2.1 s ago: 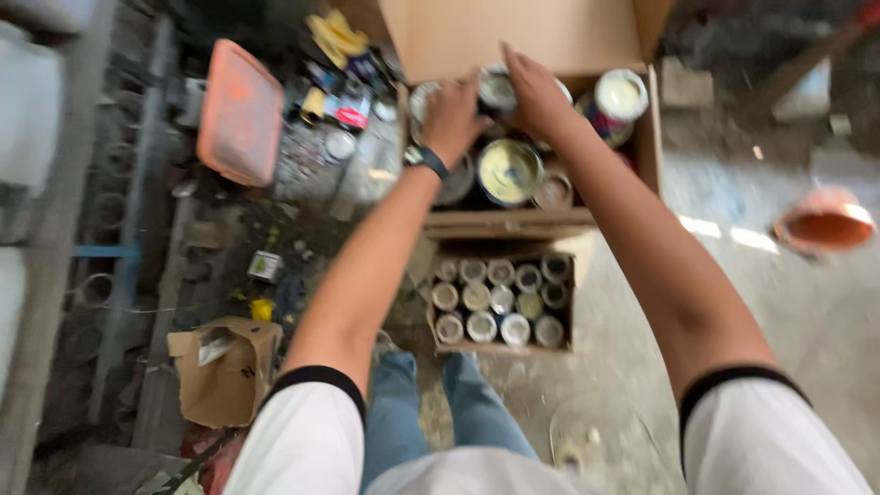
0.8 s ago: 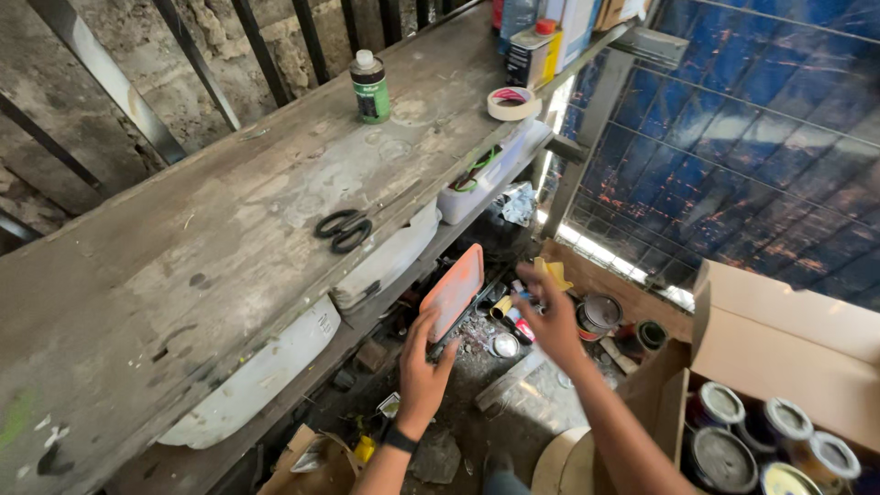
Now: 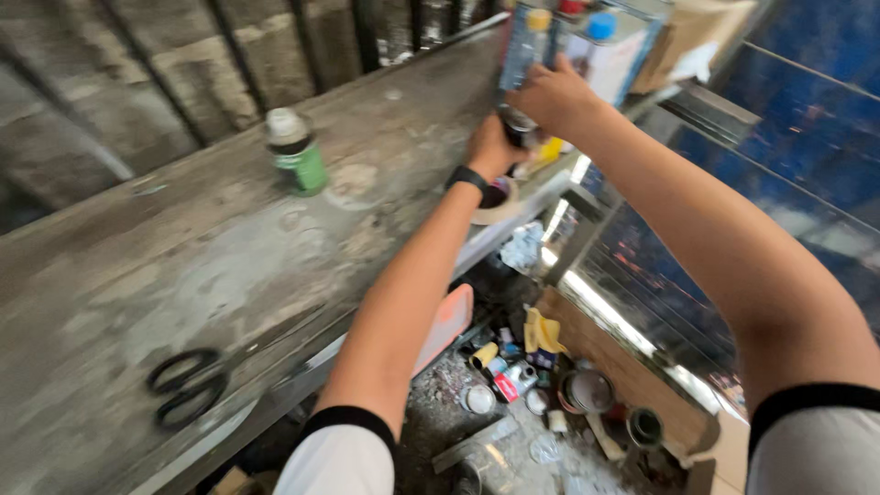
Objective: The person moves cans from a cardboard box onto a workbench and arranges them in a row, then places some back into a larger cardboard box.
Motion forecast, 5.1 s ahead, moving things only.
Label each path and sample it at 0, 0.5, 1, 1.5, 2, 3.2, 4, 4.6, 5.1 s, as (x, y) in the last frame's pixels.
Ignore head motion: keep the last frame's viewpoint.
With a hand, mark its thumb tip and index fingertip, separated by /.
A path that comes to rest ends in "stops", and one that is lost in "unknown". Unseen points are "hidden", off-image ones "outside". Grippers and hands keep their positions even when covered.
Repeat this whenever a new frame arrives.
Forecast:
yellow rectangular tin with red cap: (531, 129) (637, 195) outside outside outside outside stops
green-labelled bottle with white cap: (296, 155) (296, 155) (296, 155) (296, 155) (296, 155) (296, 155) (296, 155) (296, 155) (359, 112)
left hand: (537, 153)/(512, 118) (593, 231)/(597, 161) outside outside outside outside outside (375, 199)/(314, 158) (371, 145)/(342, 113)

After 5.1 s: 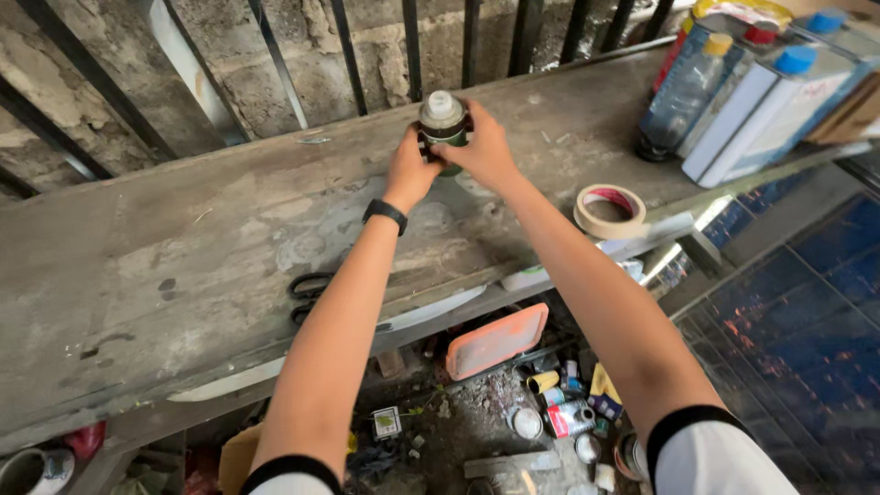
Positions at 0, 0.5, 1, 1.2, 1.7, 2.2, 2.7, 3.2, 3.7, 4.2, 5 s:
green-labelled bottle with white cap: (443, 131) (499, 392) outside outside outside outside outside outside hidden hidden hidden
white rectangular tin with blue cap: (765, 118) (765, 118) (765, 118) (765, 118) (765, 118) (765, 118) (765, 118) (765, 118) (765, 118) (765, 118) (722, 163)
left hand: (448, 158)/(429, 126) (506, 412)/(486, 344) outside outside outside outside outside outside outside (431, 391)/(422, 339) (706, 212)/(659, 171)
right hand: (437, 151)/(457, 104) (490, 405)/(537, 334) outside outside outside outside outside outside outside (561, 340)/(580, 315) (771, 144)/(762, 142)

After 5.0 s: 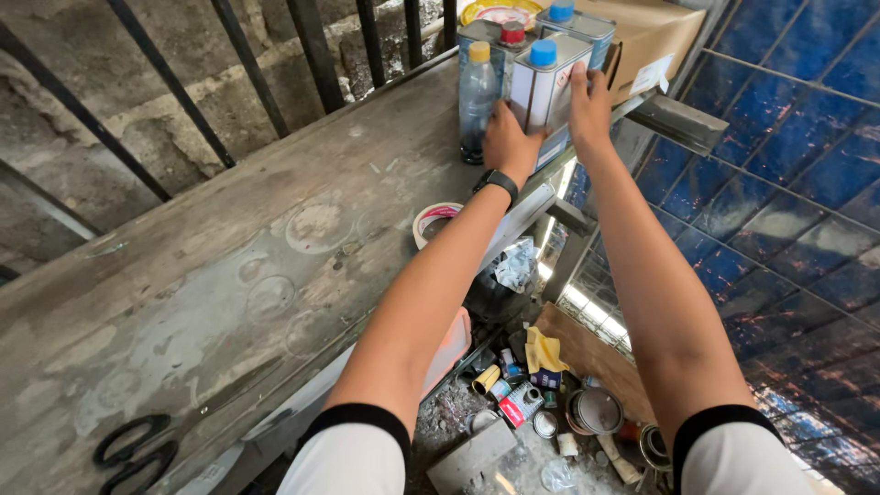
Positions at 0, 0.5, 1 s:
white rectangular tin with blue cap: (549, 85) (525, 82) (380, 247)
left hand: (552, 131)/(509, 108) (505, 128)/(472, 82) (368, 294)/(332, 224)
right hand: (580, 66)/(578, 72) (551, 81)/(567, 47) (429, 262)/(434, 198)

